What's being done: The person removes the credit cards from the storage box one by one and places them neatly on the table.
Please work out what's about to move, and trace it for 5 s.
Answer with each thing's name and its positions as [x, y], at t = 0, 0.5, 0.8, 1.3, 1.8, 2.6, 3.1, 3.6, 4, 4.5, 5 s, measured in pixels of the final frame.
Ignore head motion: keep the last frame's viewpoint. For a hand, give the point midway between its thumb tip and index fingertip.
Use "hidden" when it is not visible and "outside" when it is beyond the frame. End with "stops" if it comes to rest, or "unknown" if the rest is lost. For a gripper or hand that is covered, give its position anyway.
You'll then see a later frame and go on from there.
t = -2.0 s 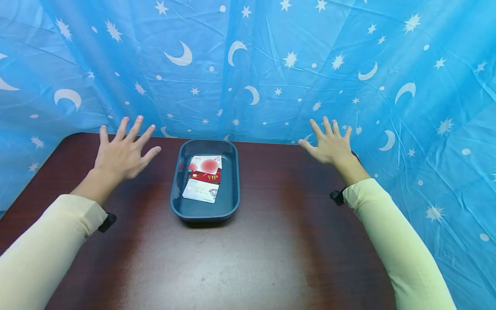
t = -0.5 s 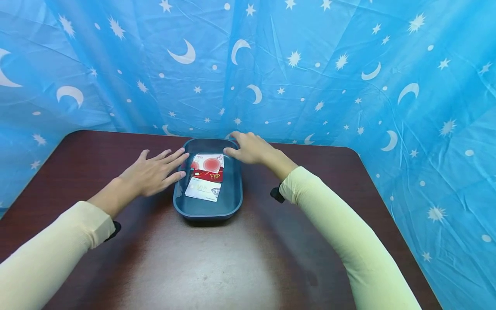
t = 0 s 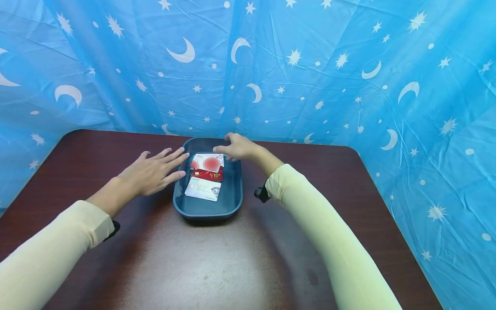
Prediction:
white card with red circles: [208, 162] [208, 162] [207, 162] [204, 163] [201, 164] [200, 163] [200, 162] [203, 160] [213, 153] [241, 136] [262, 143]
right hand: [214, 144] [210, 148] [210, 147] [203, 152] [200, 152] [203, 154] [202, 155] [205, 151] [216, 143] [248, 127] [268, 136]

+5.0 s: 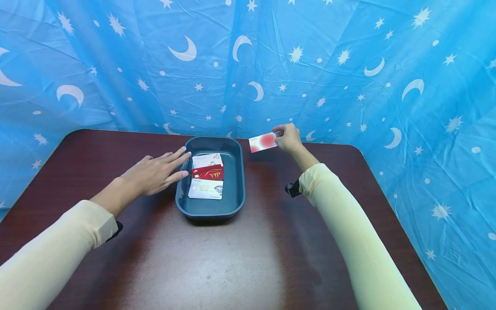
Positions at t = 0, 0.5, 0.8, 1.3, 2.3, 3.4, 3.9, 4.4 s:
white card with red circles: [263, 142] [265, 153] [267, 154] [268, 155] [267, 156] [262, 158] stops
right hand: [270, 135] [272, 147] [273, 149] [273, 152] [272, 154] [250, 130] [221, 133] [212, 149]

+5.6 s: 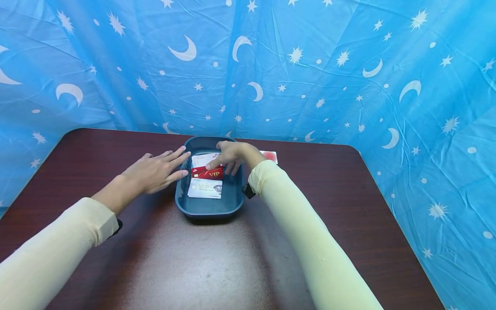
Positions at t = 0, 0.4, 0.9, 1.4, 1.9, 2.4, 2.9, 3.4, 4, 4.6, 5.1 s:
red VIP card: [207, 173] [206, 172] [204, 173] [203, 170] [201, 170] [212, 156] [236, 138] [268, 135] [291, 151] [294, 156] [293, 157]
right hand: [205, 157] [201, 159] [200, 158] [202, 156] [201, 157] [212, 144] [240, 131] [272, 130] [295, 143] [297, 148] [297, 153]

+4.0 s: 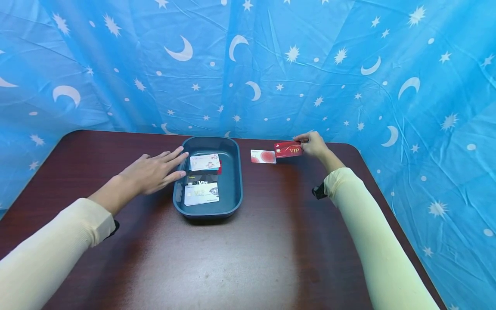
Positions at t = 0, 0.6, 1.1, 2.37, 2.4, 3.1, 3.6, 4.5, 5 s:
right hand: [293, 142] [296, 148] [295, 152] [290, 148] [290, 148] [253, 129] [217, 134] [212, 145] [209, 147]

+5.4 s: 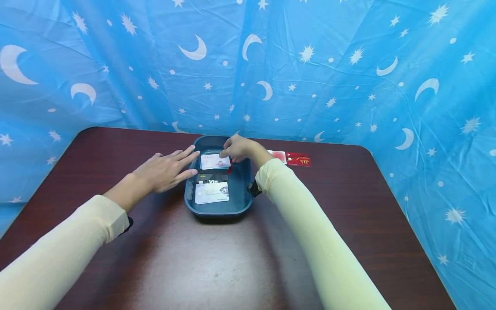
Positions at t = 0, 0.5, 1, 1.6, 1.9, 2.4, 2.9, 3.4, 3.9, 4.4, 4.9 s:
white card with floral illustration: [215, 161] [214, 161] [213, 161] [213, 161] [212, 161] [211, 160] [227, 146] [251, 145] [270, 152] [273, 164] [274, 168]
right hand: [216, 152] [212, 153] [210, 153] [214, 151] [215, 153] [215, 153] [232, 141] [257, 142] [274, 149] [277, 160] [277, 165]

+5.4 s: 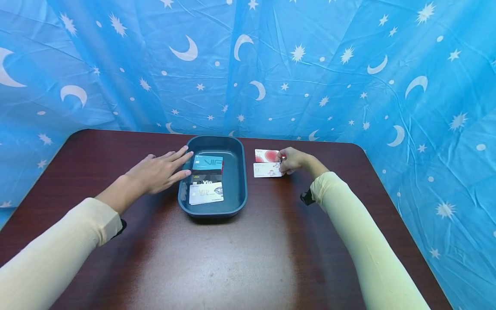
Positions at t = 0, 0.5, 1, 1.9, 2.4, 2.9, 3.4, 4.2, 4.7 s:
right hand: [273, 168] [274, 167] [272, 163] [239, 140] [222, 144] [213, 148] [209, 151] [204, 154] [203, 150]

